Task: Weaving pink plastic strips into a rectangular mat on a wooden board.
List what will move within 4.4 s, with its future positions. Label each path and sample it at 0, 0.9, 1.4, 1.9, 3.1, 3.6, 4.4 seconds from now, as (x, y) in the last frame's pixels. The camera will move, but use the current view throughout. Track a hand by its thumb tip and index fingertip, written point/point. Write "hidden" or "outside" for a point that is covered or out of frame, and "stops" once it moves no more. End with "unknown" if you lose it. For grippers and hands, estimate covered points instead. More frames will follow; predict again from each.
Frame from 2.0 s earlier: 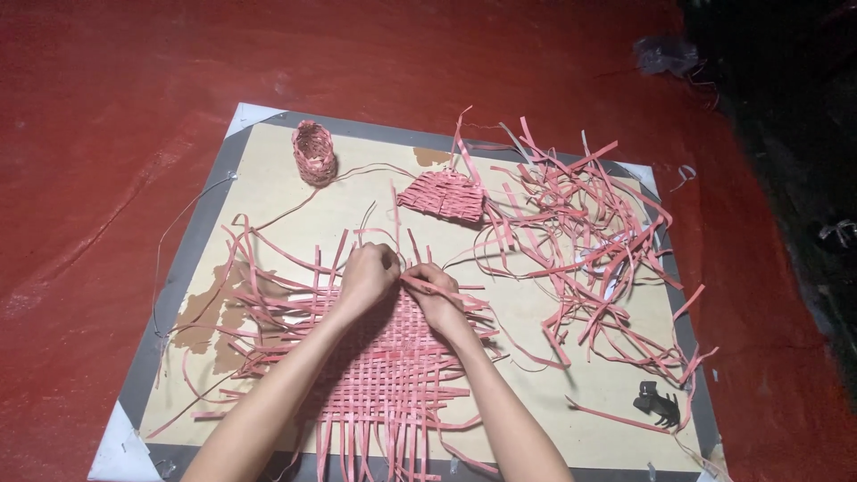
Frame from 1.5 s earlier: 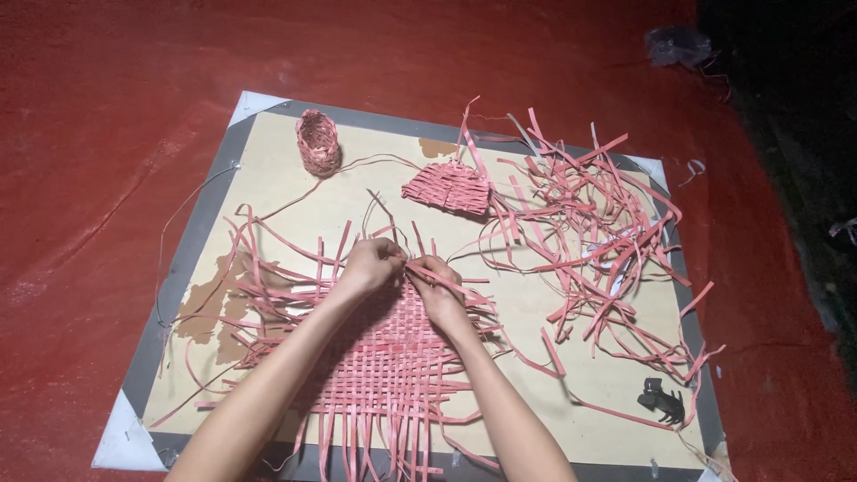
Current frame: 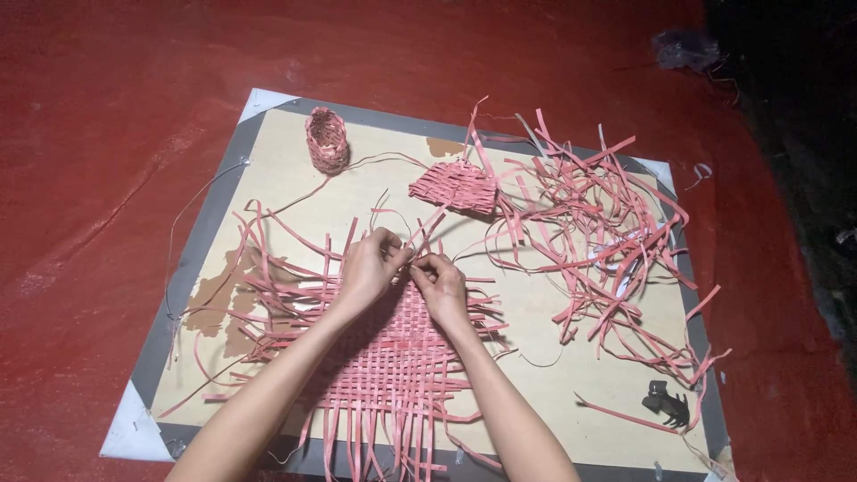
long pink plastic weaving strip: (435, 221) (468, 329) (411, 130) (399, 130) (430, 182) (427, 189) (457, 308)
left hand: (410, 251)/(400, 246) (389, 280)/(392, 271) (377, 264)/(382, 256) (372, 263)/(380, 258) (390, 260)/(393, 260) (386, 261)/(391, 258) (379, 259)/(387, 258)
right hand: (411, 274)/(411, 270) (409, 273)/(410, 272) (413, 278)/(413, 273) (397, 265)/(392, 259) (407, 253)/(396, 253) (409, 253)/(397, 252) (403, 266)/(391, 258)

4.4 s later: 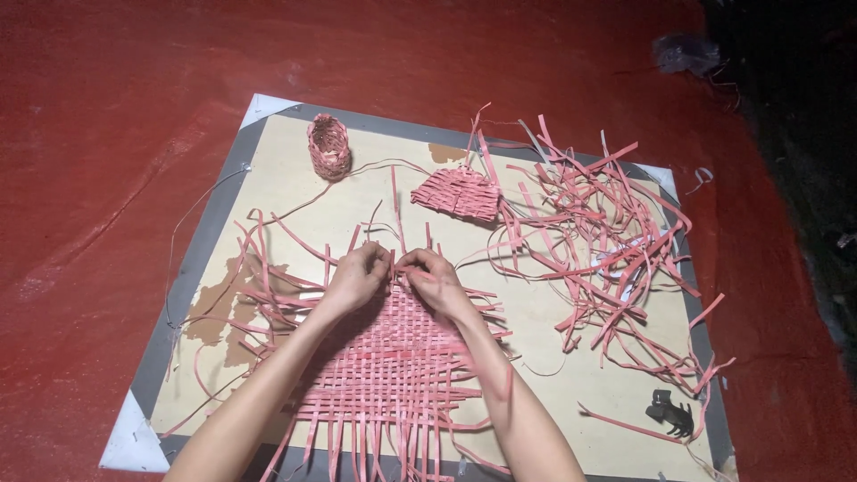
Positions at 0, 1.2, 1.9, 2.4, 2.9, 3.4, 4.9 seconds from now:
long pink plastic weaving strip: (462, 315) (408, 212) (314, 327) (319, 310) (290, 299) (310, 356) (319, 328)
left hand: (384, 266)/(391, 265) (393, 261)/(389, 261) (386, 272)/(388, 271) (373, 285)/(379, 264) (380, 248)/(379, 247) (393, 253)/(396, 250) (369, 271)/(379, 270)

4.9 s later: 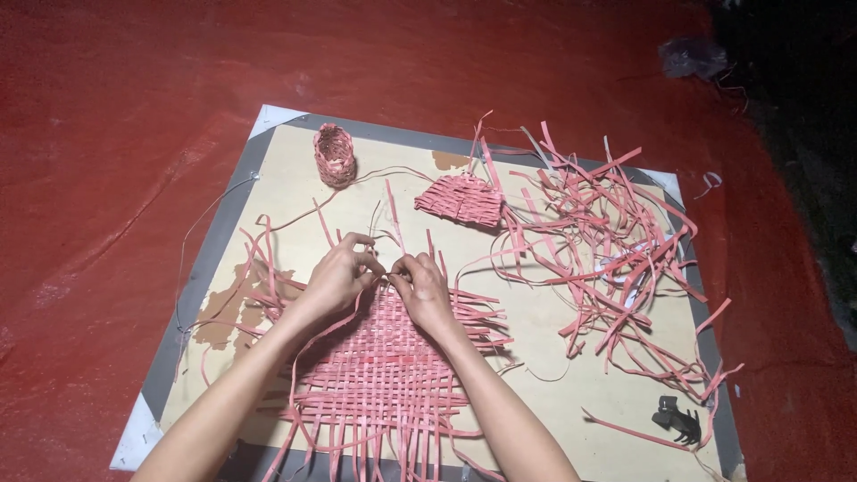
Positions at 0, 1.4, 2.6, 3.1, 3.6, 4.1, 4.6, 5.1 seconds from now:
long pink plastic weaving strip: (321, 335) (320, 237) (337, 292) (318, 336) (340, 339) (347, 342) stops
left hand: (371, 279)/(380, 278) (374, 281)/(381, 274) (375, 277)/(373, 275) (373, 279)/(376, 272) (374, 296)/(372, 279) stops
right hand: (392, 280)/(396, 276) (387, 284)/(387, 268) (391, 280)/(391, 276) (393, 284)/(393, 279) (401, 286)/(392, 279) (400, 303)/(405, 280) stops

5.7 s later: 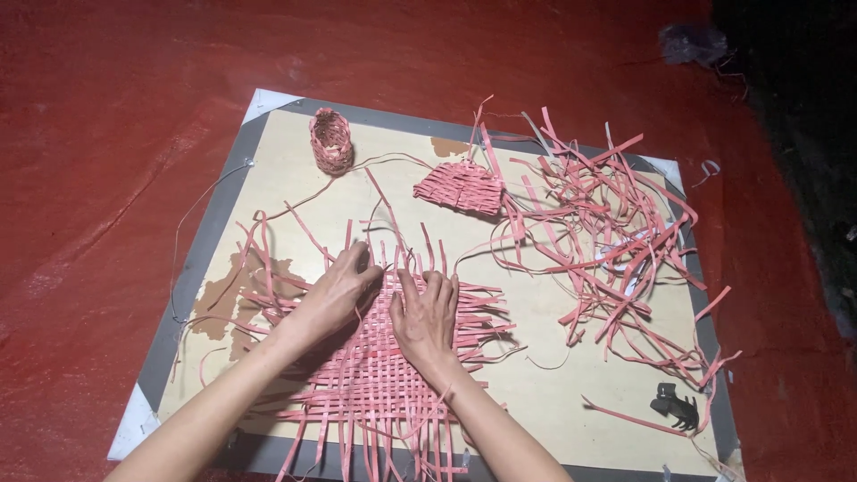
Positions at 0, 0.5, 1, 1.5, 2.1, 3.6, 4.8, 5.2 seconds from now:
long pink plastic weaving strip: (351, 340) (347, 345) (347, 351) (352, 354) (349, 356) (389, 270) (342, 329) (316, 336)
left hand: (372, 293)/(377, 281) (372, 294)/(378, 275) (373, 291)/(372, 280) (356, 287)/(368, 283) (361, 287)/(369, 284) (368, 275)/(369, 257) (361, 273)/(367, 263) (371, 272)/(370, 265)
right hand: (397, 297)/(401, 274) (399, 296)/(400, 276) (398, 297)/(400, 280) (394, 296)/(395, 283) (397, 297)/(397, 286) (369, 293)/(368, 285) (373, 281)/(366, 278) (371, 286)/(366, 279)

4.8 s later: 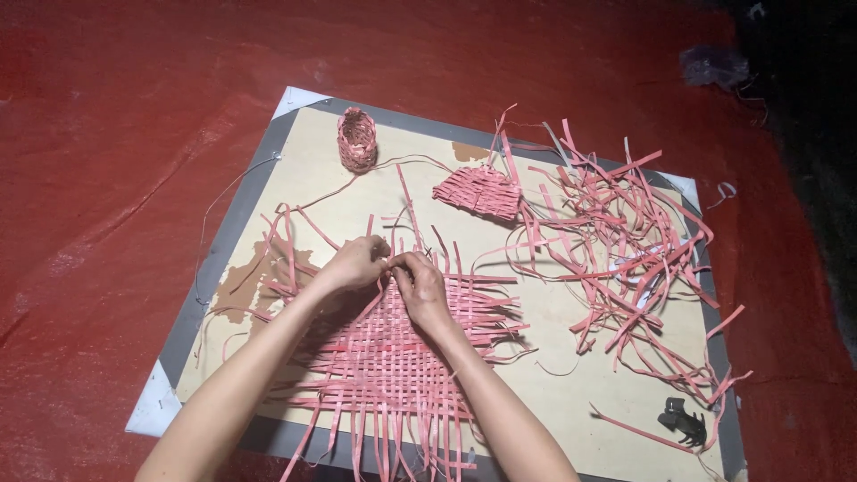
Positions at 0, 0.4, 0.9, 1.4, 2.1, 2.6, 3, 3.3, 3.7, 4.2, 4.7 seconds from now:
long pink plastic weaving strip: (362, 315) (337, 319) (324, 279) (347, 207) (319, 277) (321, 302) (313, 298) (327, 295) (304, 278) (290, 257) (301, 253)
left hand: (383, 262)/(388, 254) (394, 261)/(392, 255) (376, 251)/(385, 263) (371, 276)/(383, 271) (383, 262)/(386, 258) (385, 261)/(386, 260) (385, 268)/(388, 256) (382, 266)/(385, 263) (379, 270)/(383, 264) (379, 275)/(392, 263) (392, 265)/(389, 252)

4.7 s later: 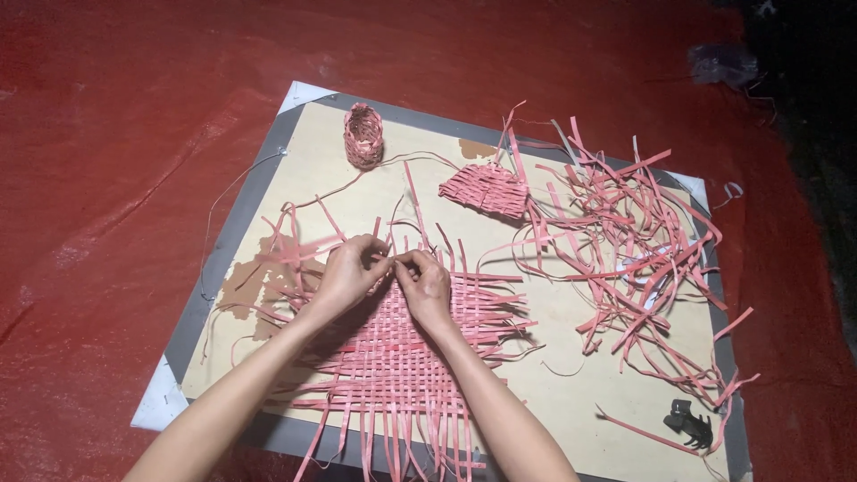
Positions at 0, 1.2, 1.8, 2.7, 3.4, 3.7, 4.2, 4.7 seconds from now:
long pink plastic weaving strip: (301, 252) (325, 277) (285, 207) (292, 228) (303, 300) (303, 270) (297, 258) (296, 254)
left hand: (393, 264)/(391, 251) (384, 280)/(384, 277) (339, 276)/(352, 270) (381, 263)/(380, 256) (375, 269)/(374, 269) (375, 263)/(377, 266) (379, 266)/(383, 257) (383, 274)/(384, 261)

